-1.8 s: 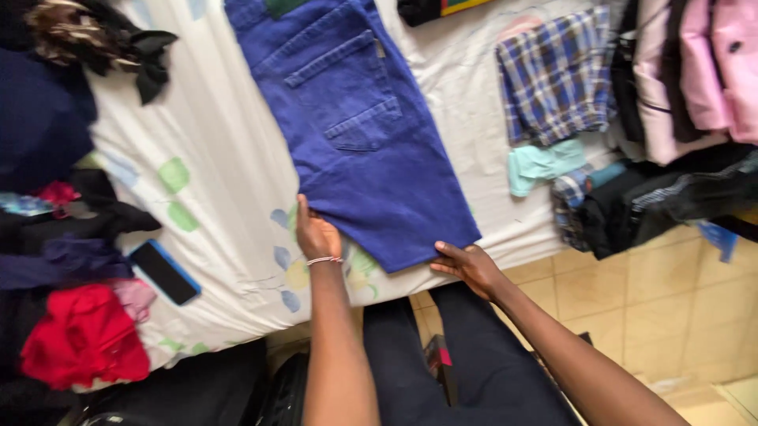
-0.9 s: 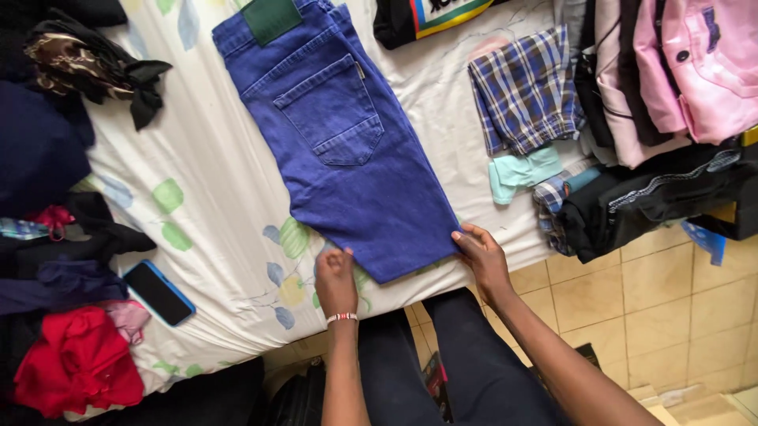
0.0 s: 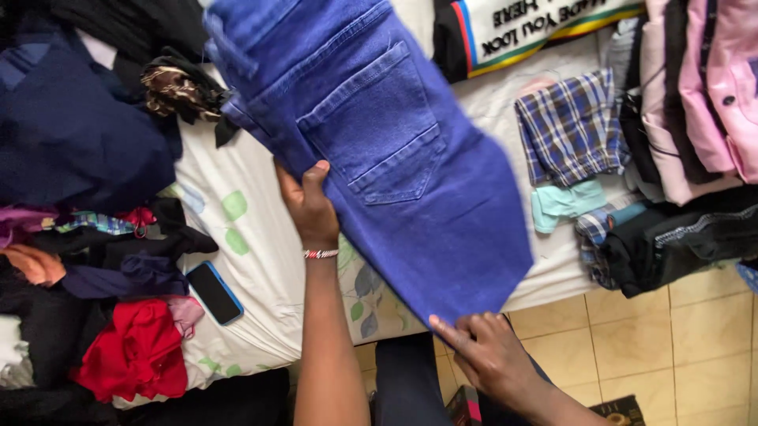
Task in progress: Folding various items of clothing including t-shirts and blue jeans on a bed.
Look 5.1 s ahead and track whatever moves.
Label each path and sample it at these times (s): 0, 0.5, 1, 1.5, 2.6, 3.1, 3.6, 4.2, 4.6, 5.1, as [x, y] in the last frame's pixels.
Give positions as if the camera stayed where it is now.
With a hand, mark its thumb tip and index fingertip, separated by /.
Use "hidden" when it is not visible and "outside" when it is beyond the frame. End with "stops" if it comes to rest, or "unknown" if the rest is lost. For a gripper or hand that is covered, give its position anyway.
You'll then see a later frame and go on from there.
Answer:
blue jeans with green patch: [379, 154] [402, 156] [403, 155] [403, 157] [404, 271] [403, 244] [409, 220] [392, 223] [404, 187] [512, 322]
left hand: [323, 164]/[302, 134] [409, 253]/[400, 246] [444, 279]/[435, 289] [440, 273]/[435, 274] [385, 401]/[385, 378] [360, 217]/[351, 212] [364, 181]/[349, 189] [349, 266]/[325, 229] [352, 242]/[351, 234] [466, 368]/[463, 335]
right hand: [453, 350]/[431, 314] [491, 264]/[490, 260] [504, 241]/[503, 246] [500, 247]/[494, 261] [481, 358]/[454, 342] [426, 217]/[430, 210] [429, 167]/[444, 171] [420, 249]/[435, 213] [468, 222]/[472, 211] [564, 365]/[557, 323]

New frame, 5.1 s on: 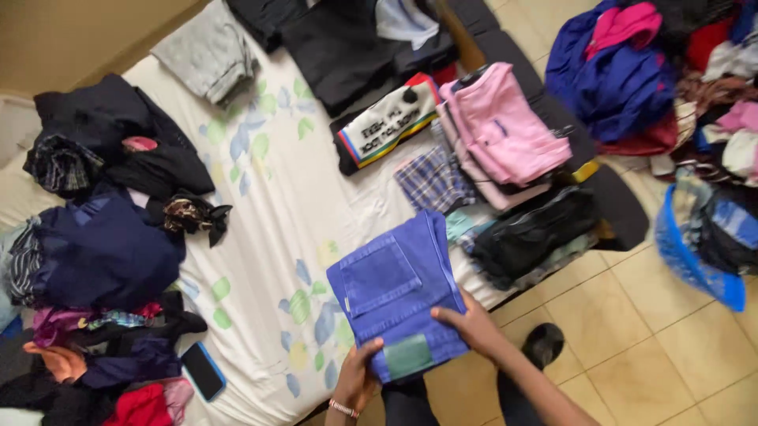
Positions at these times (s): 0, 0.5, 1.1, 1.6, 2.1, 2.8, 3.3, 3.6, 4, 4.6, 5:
blue jeans with green patch: [399, 296] [711, 312] [739, 180] [690, 42] outside outside outside outside outside outside outside
left hand: [376, 338]/[381, 324] [664, 357]/[619, 306] [694, 218]/[659, 192] [670, 95]/[632, 73] outside/[526, 15] outside outside outside outside/[335, 10] outside outside/[493, 10]
right hand: [432, 311]/[434, 291] outside/[749, 320] outside [750, 16]/[709, 38] outside outside outside outside outside outside outside

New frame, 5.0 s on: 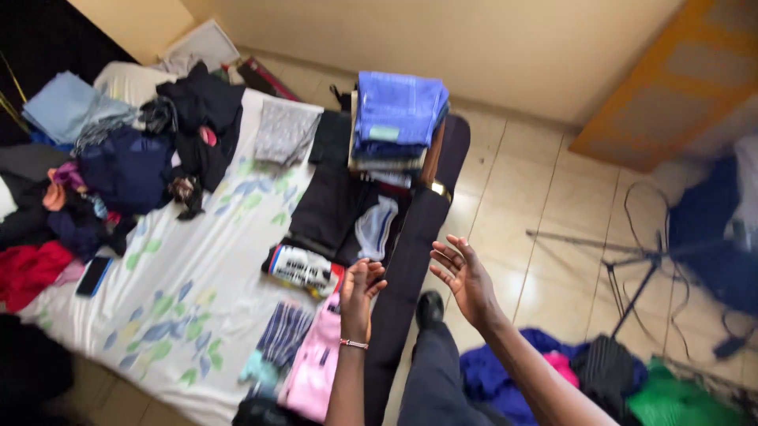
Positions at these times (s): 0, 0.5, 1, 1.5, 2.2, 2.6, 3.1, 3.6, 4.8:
left hand: [356, 269]/[362, 261] [264, 399]/[281, 392] outside outside outside outside outside outside outside
right hand: [465, 246]/[446, 239] [352, 390]/[349, 376] outside outside outside/[10, 273] [26, 235]/[40, 236] outside/[13, 178] outside outside/[36, 384]

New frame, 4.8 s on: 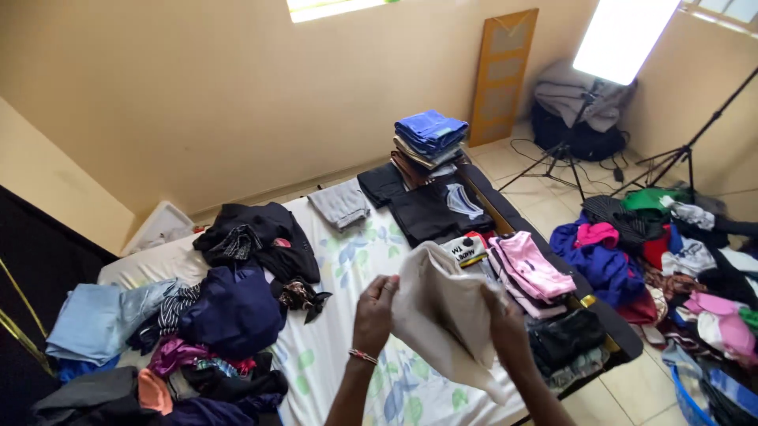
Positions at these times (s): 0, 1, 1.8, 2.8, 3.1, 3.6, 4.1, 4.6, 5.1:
white garment: [445, 317] [413, 402] outside outside outside outside outside outside [421, 275]
left hand: [397, 278]/[406, 286] [405, 352]/[403, 352] outside [519, 409]/[532, 413] [481, 373]/[492, 389] [524, 407]/[510, 398] [519, 413]/[518, 393] outside [240, 245]/[200, 227]
right hand: [486, 292]/[479, 304] [441, 338]/[436, 327] [641, 335]/[622, 325] [560, 424]/[560, 405] [522, 424]/[515, 385] [520, 412]/[506, 408] outside outside [585, 235]/[560, 219]

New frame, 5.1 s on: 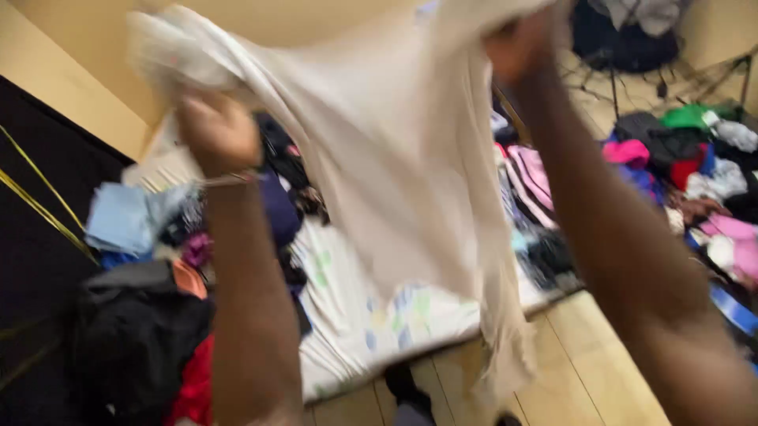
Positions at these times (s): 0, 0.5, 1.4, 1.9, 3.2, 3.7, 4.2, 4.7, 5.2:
white garment: [391, 148] [324, 52] [389, 196] [395, 216] [370, 197] [361, 175] [372, 207] [385, 244] [391, 253]
left hand: [226, 95]/[193, 76] [256, 165]/[240, 155] [385, 257]/[399, 272] [327, 245]/[334, 241] [366, 258]/[364, 258] [372, 235]/[372, 240] [361, 290]/[396, 291] [298, 281]/[317, 264] [329, 315]/[343, 315]
right hand: [556, 119]/[538, 105] [467, 137]/[450, 136] [465, 274]/[456, 282] [560, 249]/[540, 253] [394, 255]/[389, 269] [388, 218]/[384, 237] [394, 264]/[389, 271] [476, 238]/[461, 240] [484, 257]/[489, 260]

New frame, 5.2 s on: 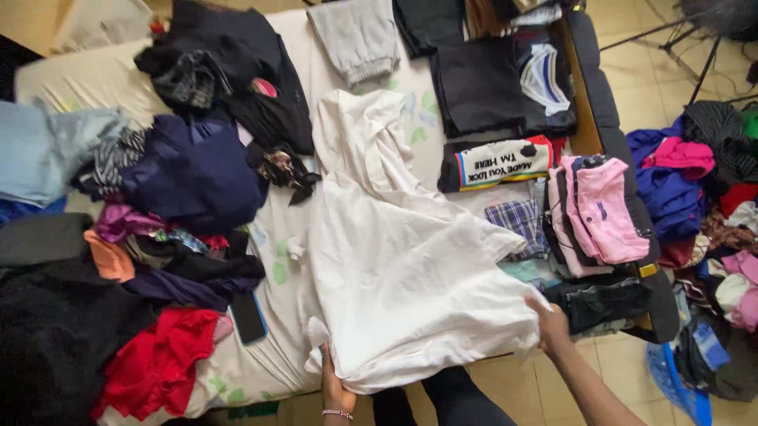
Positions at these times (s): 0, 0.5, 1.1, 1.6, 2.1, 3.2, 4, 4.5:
white garment: [409, 266] [390, 225] [255, 59] [507, 220] [466, 355] [418, 277] [353, 229] [326, 227]
right hand: [528, 299]/[529, 297] [434, 223]/[451, 198] outside outside/[721, 225] outside [533, 328]/[537, 296] [377, 342]/[377, 333] [348, 351]/[356, 346]

